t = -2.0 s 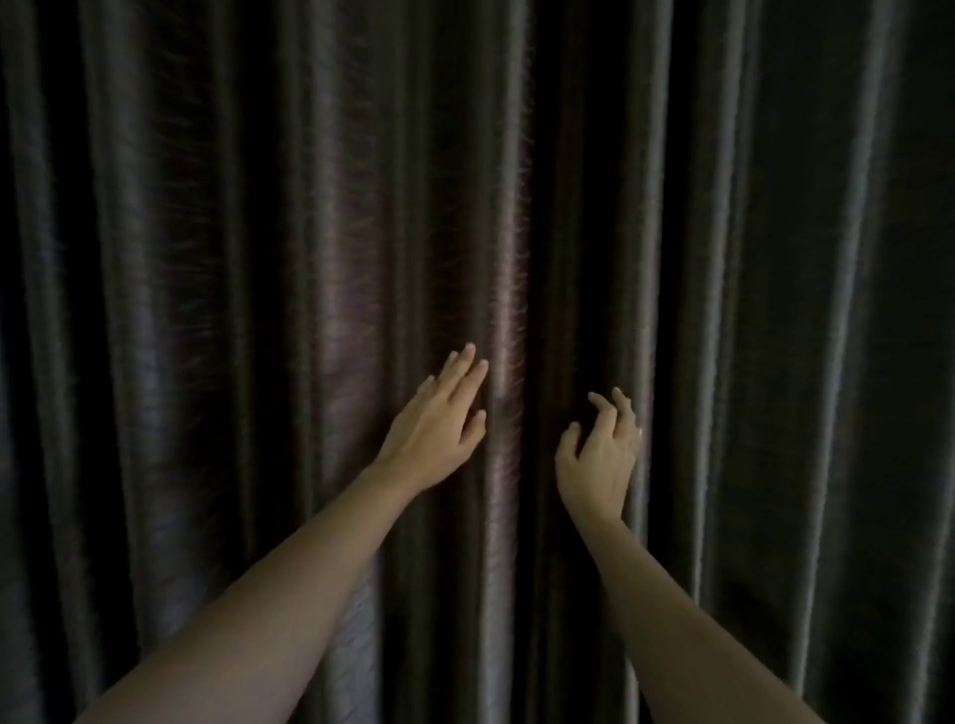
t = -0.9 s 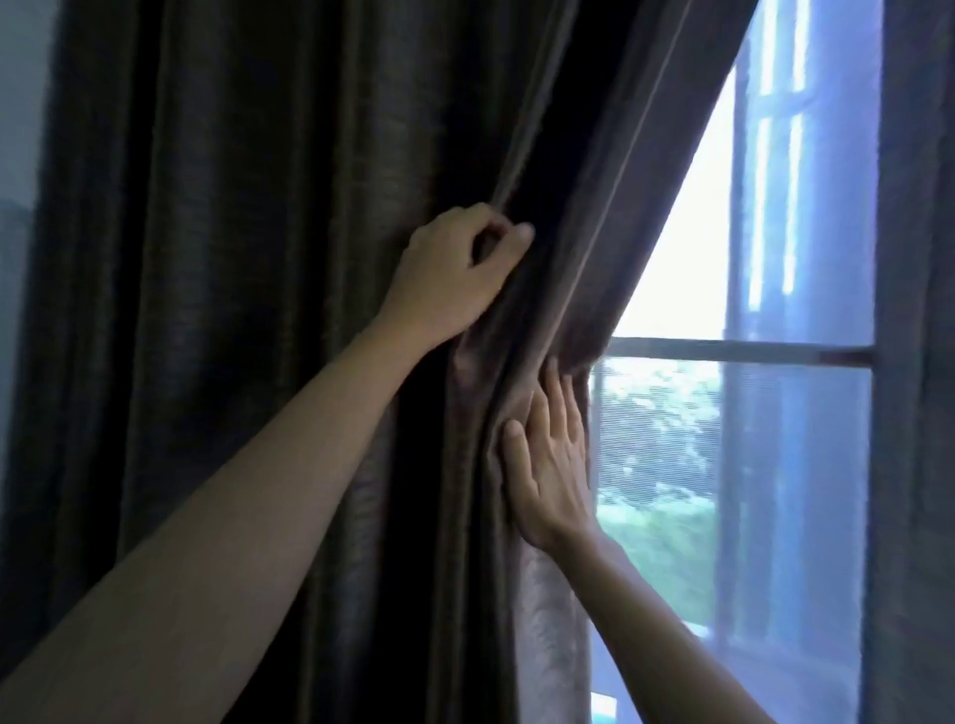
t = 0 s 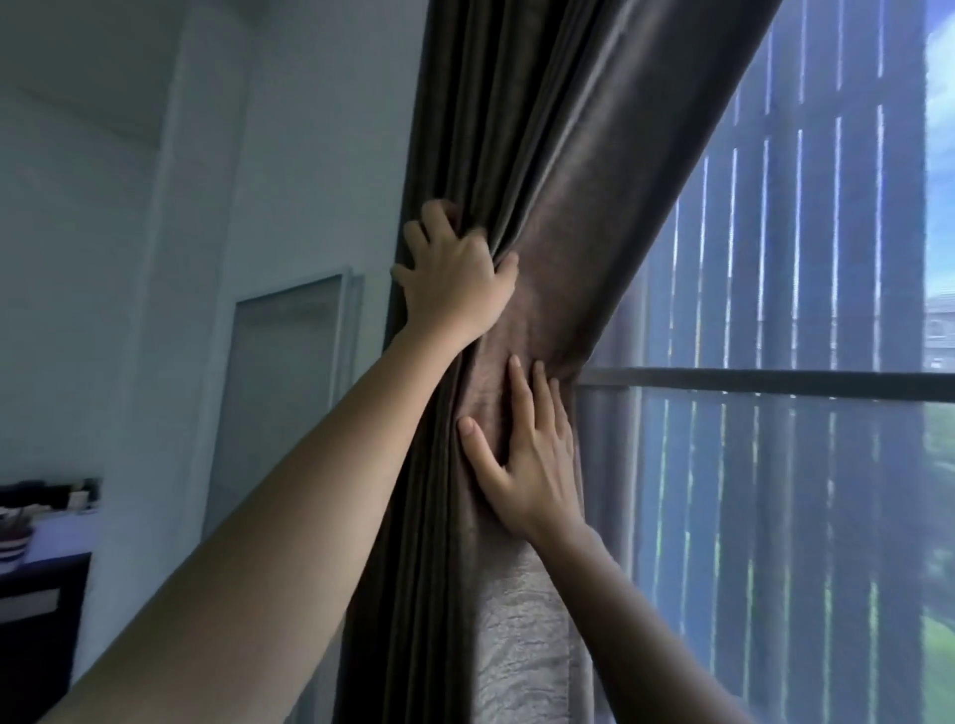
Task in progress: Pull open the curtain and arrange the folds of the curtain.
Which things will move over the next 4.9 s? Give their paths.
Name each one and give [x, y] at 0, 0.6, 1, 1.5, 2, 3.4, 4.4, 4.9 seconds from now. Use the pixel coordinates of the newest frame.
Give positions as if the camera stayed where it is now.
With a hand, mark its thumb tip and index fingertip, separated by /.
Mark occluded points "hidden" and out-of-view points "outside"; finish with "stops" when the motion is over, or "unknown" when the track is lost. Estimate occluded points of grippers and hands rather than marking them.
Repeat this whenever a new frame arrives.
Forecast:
brown curtain panel: [500, 343] [409, 365] [423, 394] [487, 373] [856, 565] stops
left hand: [512, 254]/[478, 252] [398, 298]/[382, 269] [399, 454]/[363, 380] [572, 479]/[596, 430] unknown
right hand: [468, 423]/[520, 351] [366, 421]/[413, 367] [416, 537]/[421, 462] [694, 571]/[694, 458] unknown

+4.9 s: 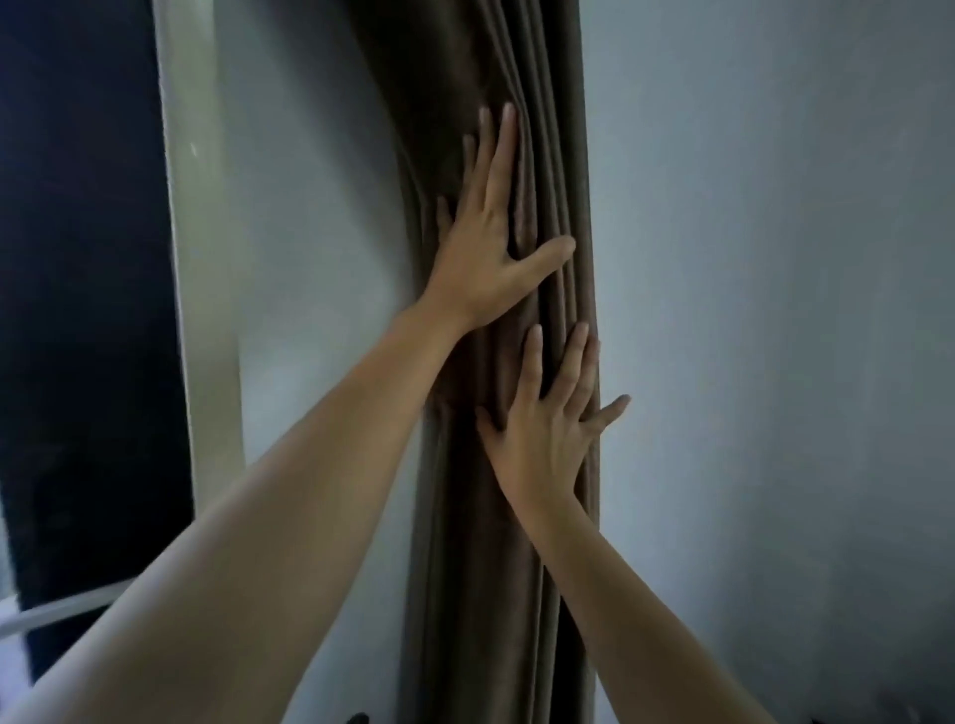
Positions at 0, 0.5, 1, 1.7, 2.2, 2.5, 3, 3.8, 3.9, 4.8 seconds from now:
brown curtain panel: [507, 351] [468, 356] [265, 481] outside outside outside outside outside outside outside
left hand: [572, 238]/[497, 124] [475, 200]/[362, 90] outside unknown
right hand: [479, 415]/[542, 327] [378, 525]/[478, 402] outside unknown

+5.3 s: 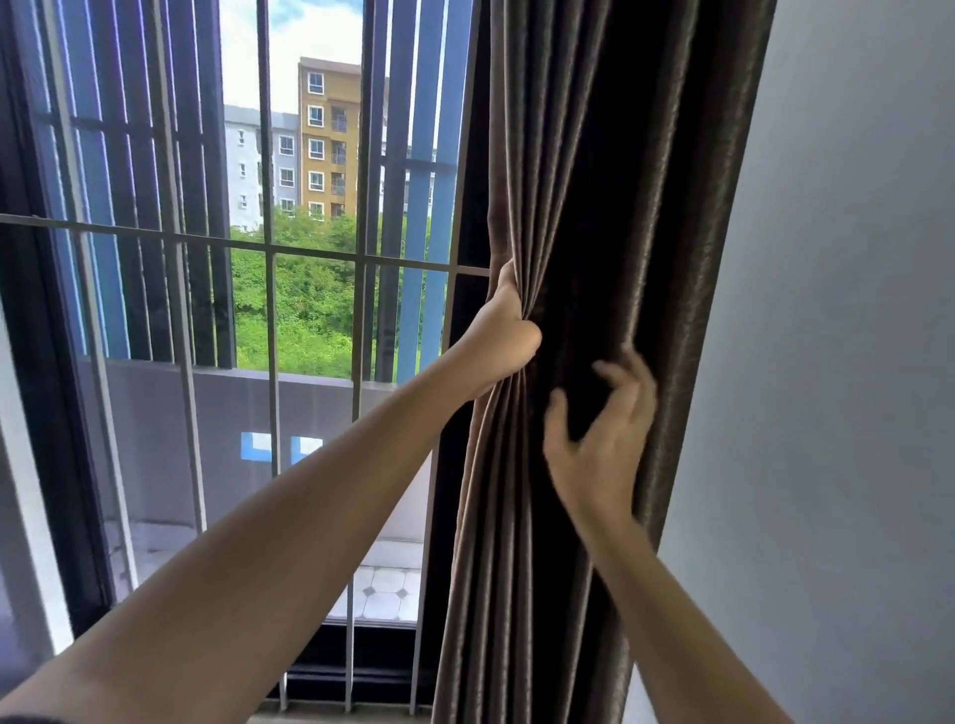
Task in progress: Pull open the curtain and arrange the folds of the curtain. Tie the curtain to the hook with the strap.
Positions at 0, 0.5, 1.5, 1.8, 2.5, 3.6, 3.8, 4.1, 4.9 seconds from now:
brown curtain panel: [589, 343] [588, 356] [556, 341] [544, 349] [554, 281] [541, 313] [556, 324] [573, 325] [779, 385]
left hand: [519, 344]/[514, 254] [508, 343]/[513, 263] [535, 348]/[530, 267] [531, 345]/[526, 263] [515, 341]/[540, 328] [510, 329]/[522, 327] [536, 330]/[554, 320] [564, 340]/[569, 306] [558, 503]/[559, 505]
right hand: [554, 392]/[590, 363] [530, 437]/[530, 394] [575, 438]/[561, 373] [543, 464]/[526, 391] [593, 330]/[549, 312] [515, 368]/[510, 334] [482, 438]/[507, 386] [468, 432]/[503, 400] [736, 443]/[737, 412]

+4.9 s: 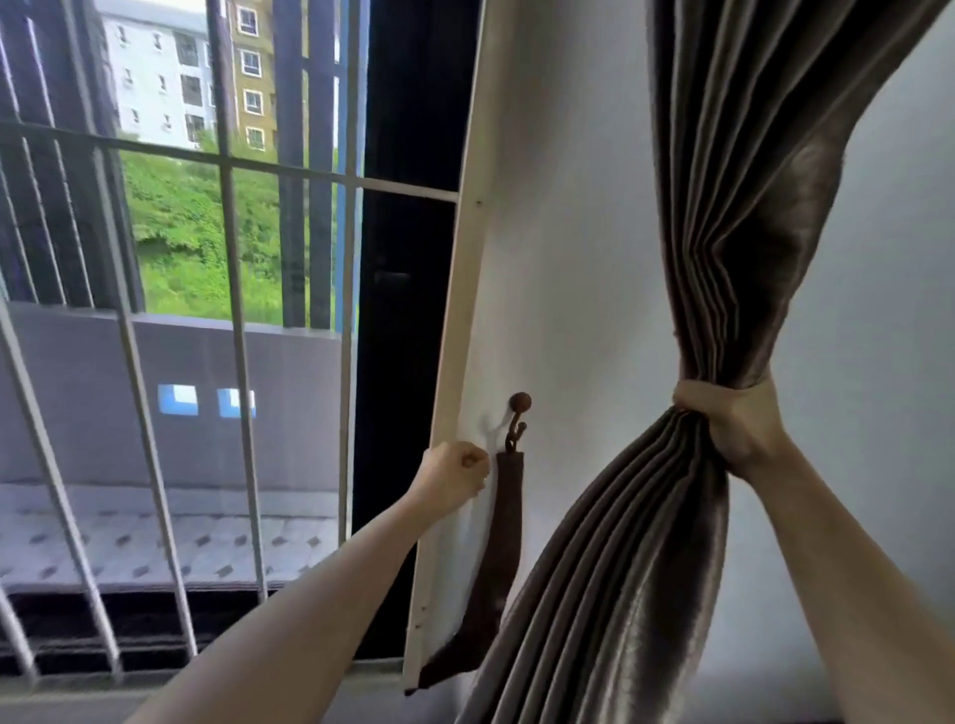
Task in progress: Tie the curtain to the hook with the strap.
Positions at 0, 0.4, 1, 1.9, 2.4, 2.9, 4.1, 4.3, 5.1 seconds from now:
brown curtain panel: [727, 328] [714, 335] [538, 340] [461, 281] [470, 291] [468, 289] [473, 312] [469, 310] [464, 316]
brown fabric tieback strap: [497, 575] [498, 565] [357, 478] [431, 511] [467, 498] [526, 442] [513, 427] [468, 438] [453, 445]
left hand: [483, 462]/[484, 463] [511, 477]/[507, 479] [429, 434]/[402, 454] [429, 438]/[430, 452] [463, 443]/[426, 414] [496, 403]/[444, 381] [494, 418]/[461, 393] [472, 447]/[457, 396] [431, 414]/[423, 419]
right hand: [674, 397]/[677, 361] [659, 395]/[656, 359] [494, 383]/[503, 353] [417, 317]/[446, 290] [436, 318]/[456, 289] [418, 321]/[442, 296] [501, 388]/[502, 379] [489, 427]/[467, 401] [441, 472]/[436, 422]

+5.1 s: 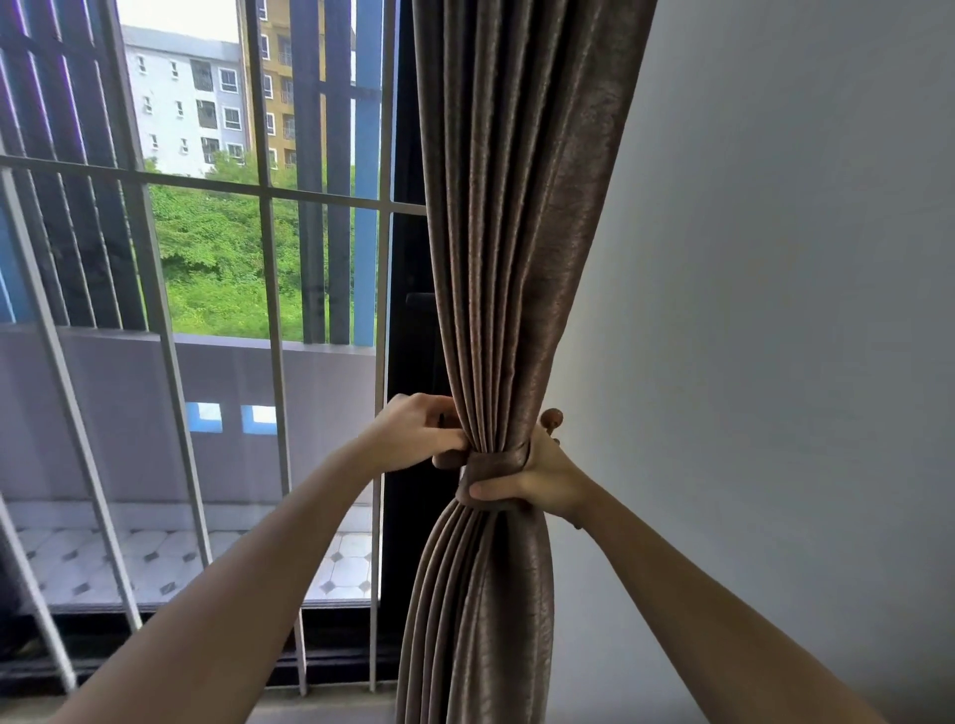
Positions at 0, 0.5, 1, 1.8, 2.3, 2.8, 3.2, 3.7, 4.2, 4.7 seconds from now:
brown curtain panel: [500, 336] [498, 337] [492, 338] [488, 346] [480, 337] [482, 334] [475, 335] [465, 339] [468, 343] [471, 346]
brown fabric tieback strap: [492, 466] [488, 459] [482, 435] [473, 453] [471, 451] [523, 450] [539, 440] [509, 451] [506, 454] [510, 460]
left hand: [468, 434]/[462, 440] [425, 404]/[372, 403] [407, 403]/[397, 399] [388, 450]/[375, 448] [475, 481]/[444, 497] [502, 447]/[498, 446] [495, 455]/[521, 445] [469, 437]/[494, 433] [470, 435]/[493, 435] [487, 460]/[500, 441]
right hand: [482, 493]/[474, 442] [451, 488]/[490, 412] [452, 446]/[496, 400] [491, 508]/[496, 448] [507, 466]/[482, 455] [527, 475]/[521, 437] [578, 438]/[578, 437] [565, 436]/[559, 430] [557, 444]/[550, 435] [548, 462]/[543, 446]

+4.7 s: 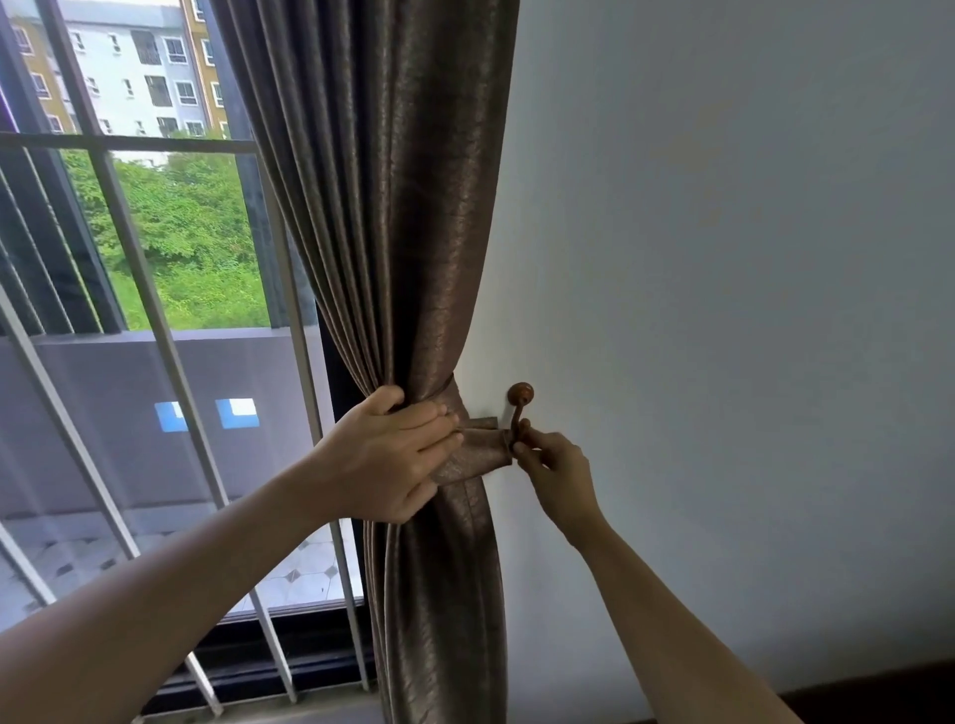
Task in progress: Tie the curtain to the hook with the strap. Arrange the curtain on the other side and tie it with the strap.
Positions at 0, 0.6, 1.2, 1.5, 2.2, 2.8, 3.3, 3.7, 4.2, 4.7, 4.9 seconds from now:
brown curtain panel: [406, 321] [405, 319] [427, 322] [443, 316] [449, 324] [465, 341] [458, 343] [460, 353] [457, 350] [436, 401] [436, 401]
brown fabric tieback strap: [470, 451] [481, 432] [446, 454] [465, 449] stops
left hand: [436, 458]/[454, 431] [463, 457]/[472, 429] [384, 462]/[398, 480] [421, 467]/[430, 478] [413, 524]/[428, 498] [410, 520]/[409, 527] [428, 532]/[430, 506] [426, 550]/[410, 572] [433, 596]/[423, 579] [256, 587]/[255, 548] [148, 571]/[154, 525]
right hand: [520, 444]/[515, 426] [536, 415]/[541, 417] [492, 471]/[464, 506] [497, 481]/[479, 466] [494, 517]/[499, 511] [542, 534]/[552, 537] [504, 527]/[505, 511] [482, 533]/[499, 544] [471, 531]/[504, 488] [326, 580]/[325, 540] [185, 606]/[209, 537]

